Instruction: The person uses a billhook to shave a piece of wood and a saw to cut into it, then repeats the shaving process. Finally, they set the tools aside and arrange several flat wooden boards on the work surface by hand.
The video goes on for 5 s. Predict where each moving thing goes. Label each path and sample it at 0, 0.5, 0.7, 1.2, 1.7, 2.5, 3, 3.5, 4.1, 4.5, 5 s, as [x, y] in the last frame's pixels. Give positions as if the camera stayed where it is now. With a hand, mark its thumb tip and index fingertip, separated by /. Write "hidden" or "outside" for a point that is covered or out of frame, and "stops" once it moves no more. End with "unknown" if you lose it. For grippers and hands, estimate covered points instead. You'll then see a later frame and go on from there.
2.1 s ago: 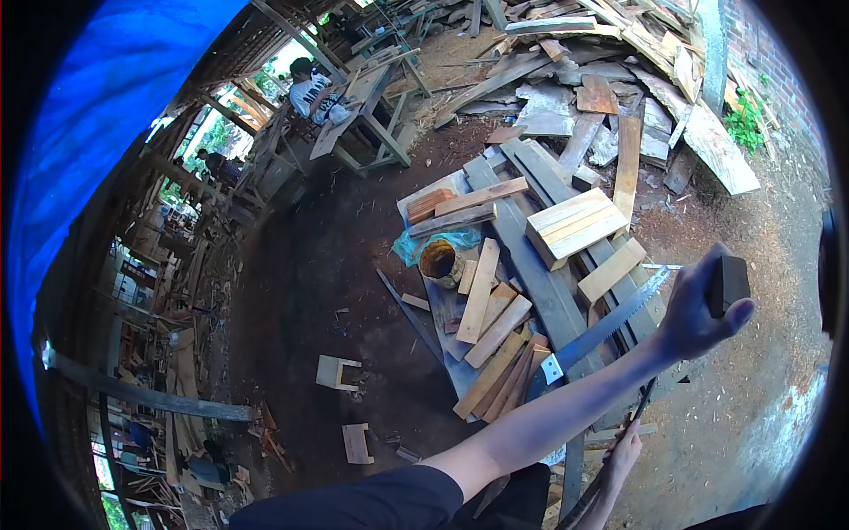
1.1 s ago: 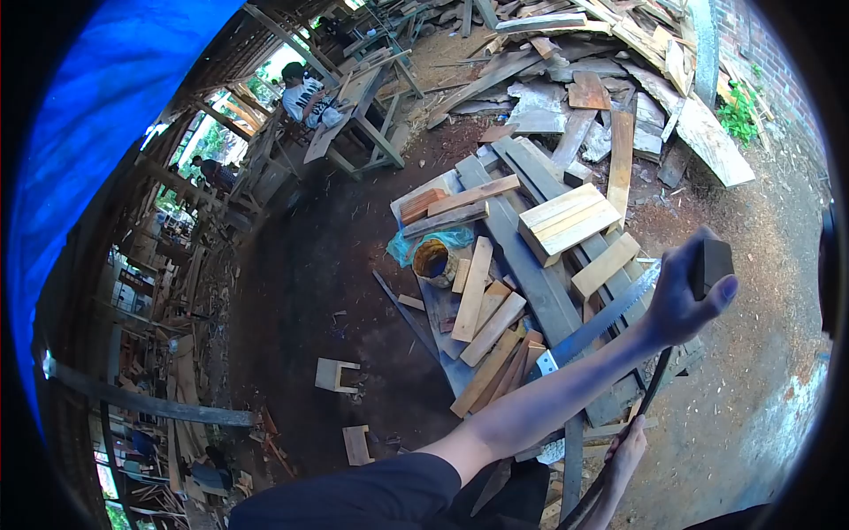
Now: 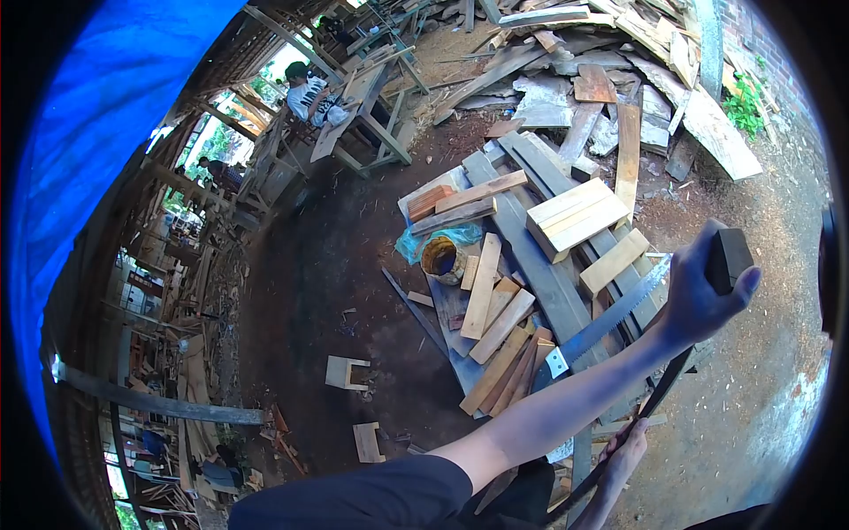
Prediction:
tapered rough piece of wood: [727, 260] [724, 255] [716, 253] [690, 296] [691, 305] [673, 316] [661, 316] [659, 309] [693, 298] [693, 305] [694, 292]
long-handled billhook: [657, 395] [663, 396] [654, 398] [636, 394] [628, 395] [635, 397] [625, 392] [646, 377] [661, 385] [686, 383] [732, 378]
left hand: [758, 273]/[731, 250] [756, 265]/[728, 245] [748, 260]/[723, 243] [673, 198]/[679, 220] [687, 208]/[685, 225] [648, 228]/[666, 231] [596, 248]/[643, 245] [658, 305]/[664, 277] [717, 313]/[696, 288] [715, 323]/[696, 294] [713, 309]/[698, 278]
right hand: [647, 420]/[621, 434] [647, 427]/[621, 442] [640, 429]/[615, 444] [629, 415]/[614, 428] [623, 418]/[607, 431] [629, 415]/[616, 432] [624, 409]/[611, 424] [639, 395]/[634, 402] [649, 400]/[643, 399] [640, 394]/[634, 403] [722, 392]/[704, 386]

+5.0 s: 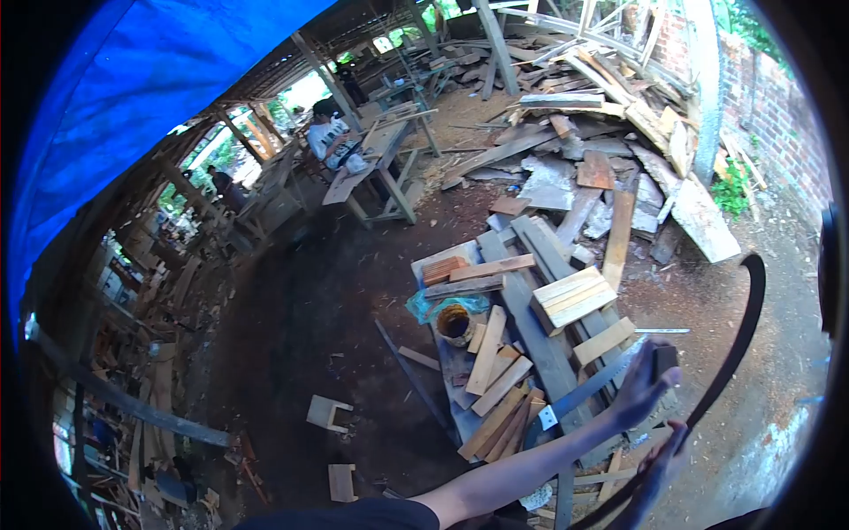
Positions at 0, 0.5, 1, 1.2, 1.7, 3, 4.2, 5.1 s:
tapered rough piece of wood: [663, 359] [659, 350] [668, 353] [667, 354] [663, 358] [654, 372] [637, 382] [638, 390]
long-handled billhook: [692, 417] [680, 367] [694, 360] [692, 363] [687, 373] [675, 395] [682, 394] [687, 397]
left hand: [675, 369]/[667, 350] [659, 347]/[665, 346] [671, 356]/[674, 352] [670, 359]/[677, 353] [667, 362]/[665, 357] [667, 370]/[661, 354] [455, 518]/[456, 509] [462, 516]/[457, 507]
right hand: [685, 427]/[671, 425] [672, 362]/[660, 373] [687, 360]/[670, 364] [684, 362]/[671, 370] [681, 364]/[668, 376] [687, 362]/[671, 362] [693, 348]/[681, 371] [696, 371]/[675, 370]

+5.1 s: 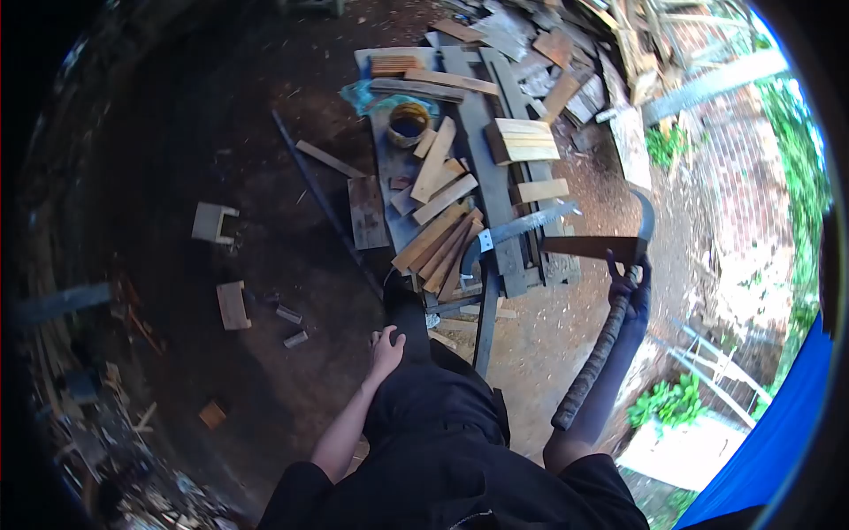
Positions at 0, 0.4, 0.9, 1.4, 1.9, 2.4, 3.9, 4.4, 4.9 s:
tapered rough piece of wood: [597, 248] [589, 263] [581, 247] [577, 232] [579, 233] [577, 242] [588, 234] [590, 261] [597, 271]
long-handled billhook: [634, 272] [619, 299] [616, 279] [607, 265] [609, 258] [608, 266] [611, 258] [610, 295] [609, 308]
left hand: [404, 336]/[394, 326] [407, 316]/[398, 306] [462, 147]/[458, 153] [439, 107]/[438, 96] [440, 102]/[438, 94] [447, 110]/[445, 100] [482, 99]/[484, 99] [479, 108]/[487, 107] [477, 96]/[493, 94]
right hand: [648, 257]/[629, 247] [632, 287]/[610, 277] [637, 266]/[607, 259] [628, 254]/[605, 244] [623, 258]/[603, 247] [618, 270]/[600, 261] [617, 256]/[600, 259] [608, 291]/[599, 294] [604, 302]/[596, 307]

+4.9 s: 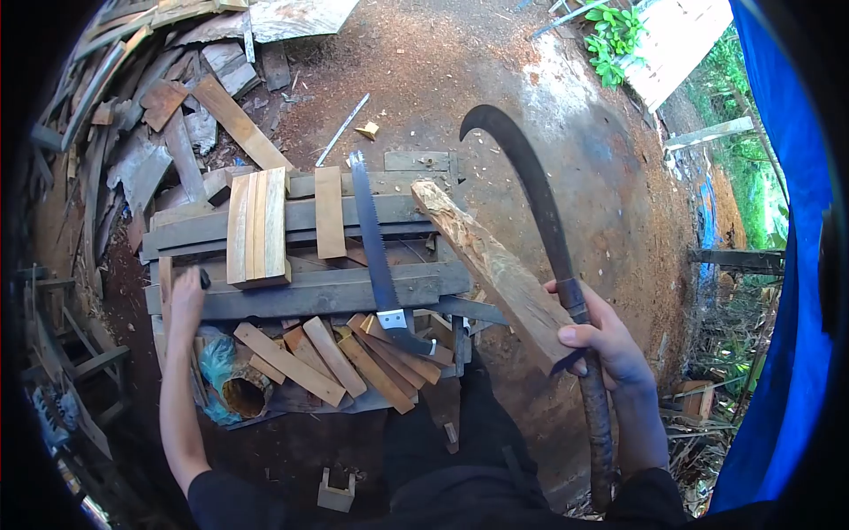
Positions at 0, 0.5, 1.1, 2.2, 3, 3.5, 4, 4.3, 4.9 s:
tapered rough piece of wood: [497, 272] [507, 284] [531, 193] [499, 183] [479, 184] [464, 186] [479, 168] [470, 158] [475, 172]
long-handled billhook: [570, 291] [564, 293] [502, 218] [477, 235] [468, 225] [482, 223] [481, 226] [477, 211] [464, 210]
small black tape measure: [203, 278] [209, 304] [209, 304] [209, 304] [209, 304] hidden hidden hidden hidden
left hand: [200, 293]/[195, 269] [291, 314]/[267, 285] [501, 228]/[499, 192] [540, 170]/[527, 174] [461, 168]/[472, 163] [447, 179]/[466, 172] [482, 117]/[492, 121] [446, 85]/[475, 96] [449, 130]/[473, 135]
right hand: [564, 331]/[553, 293] [558, 321]/[541, 296] [518, 234]/[513, 243] [488, 242]/[495, 251] [487, 234]/[493, 247] [498, 230]/[499, 242] [496, 230]/[498, 241] [492, 220]/[492, 237] [481, 225]/[487, 240]

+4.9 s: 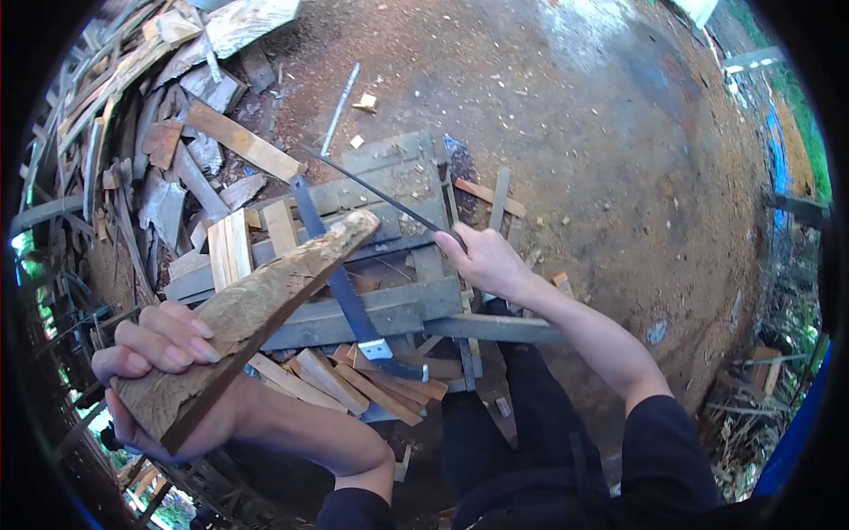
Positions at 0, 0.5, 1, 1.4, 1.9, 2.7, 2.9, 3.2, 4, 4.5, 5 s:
tapered rough piece of wood: [252, 311] [274, 337] [268, 351] [256, 353] [259, 341] [253, 367] [249, 353] [237, 349] [238, 336] [259, 314] [257, 282]
long-handled billhook: [424, 223] [429, 260] [428, 252] [433, 257] [423, 247] [414, 253] [407, 245] [421, 258] [423, 243] [423, 248] [430, 240]
left hand: [116, 402]/[142, 370] [149, 452]/[173, 420] [154, 460]/[174, 429] [151, 452]/[170, 425] [145, 442]/[172, 415] [162, 466]/[179, 438] [148, 447]/[158, 417] [132, 428]/[142, 387] [120, 419]/[132, 377] [137, 418]/[149, 366] [109, 377]/[128, 311]
right hand: [447, 242]/[468, 254] [437, 269]/[456, 275] [442, 266]/[463, 269] [449, 269]/[467, 275] [437, 263]/[458, 270] [423, 261]/[441, 266] [423, 261]/[442, 265] [433, 269]/[454, 272] [438, 261]/[459, 268] [440, 263]/[461, 264] [446, 254]/[466, 261]

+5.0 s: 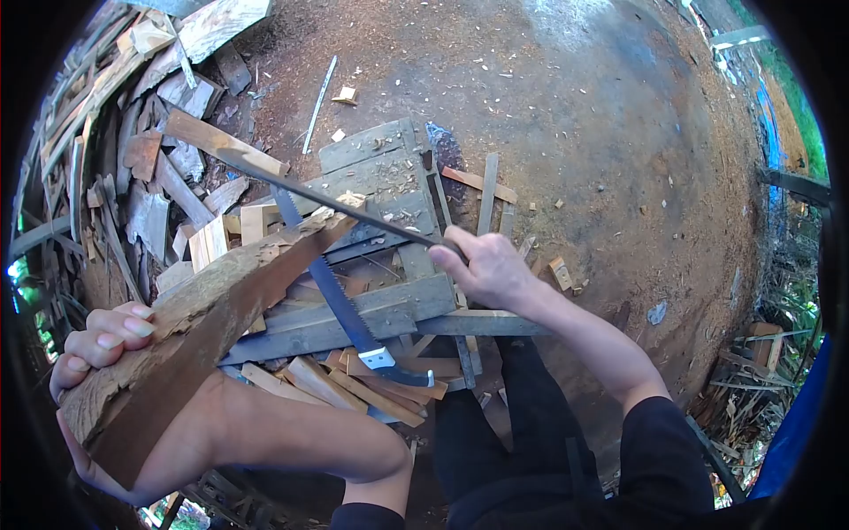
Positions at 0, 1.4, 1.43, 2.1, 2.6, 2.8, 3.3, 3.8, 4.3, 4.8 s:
tapered rough piece of wood: [212, 311] [234, 370] [235, 369] [241, 387] [246, 392] [246, 405] [233, 407] [316, 444] [420, 366] [374, 473]
long-handled billhook: [414, 237] [417, 224] [417, 218] [411, 238] [404, 255] [413, 240] [403, 238] [456, 254] [519, 277] [482, 312]
left hand: [81, 430]/[84, 361] [139, 480]/[145, 451] [141, 482]/[147, 452] [158, 499]/[165, 469] [169, 505]/[176, 478] [175, 512]/[181, 483] [152, 492]/[163, 465] outside [526, 503]/[515, 487] outside/[422, 529]
right hand: [432, 252]/[456, 258] [436, 244]/[460, 250] [436, 242]/[459, 249] [427, 250]/[453, 252] [418, 270]/[445, 272] [428, 254]/[456, 259] [414, 255]/[443, 259] [460, 265]/[476, 274] [529, 297]/[532, 309] [503, 337]/[509, 336]

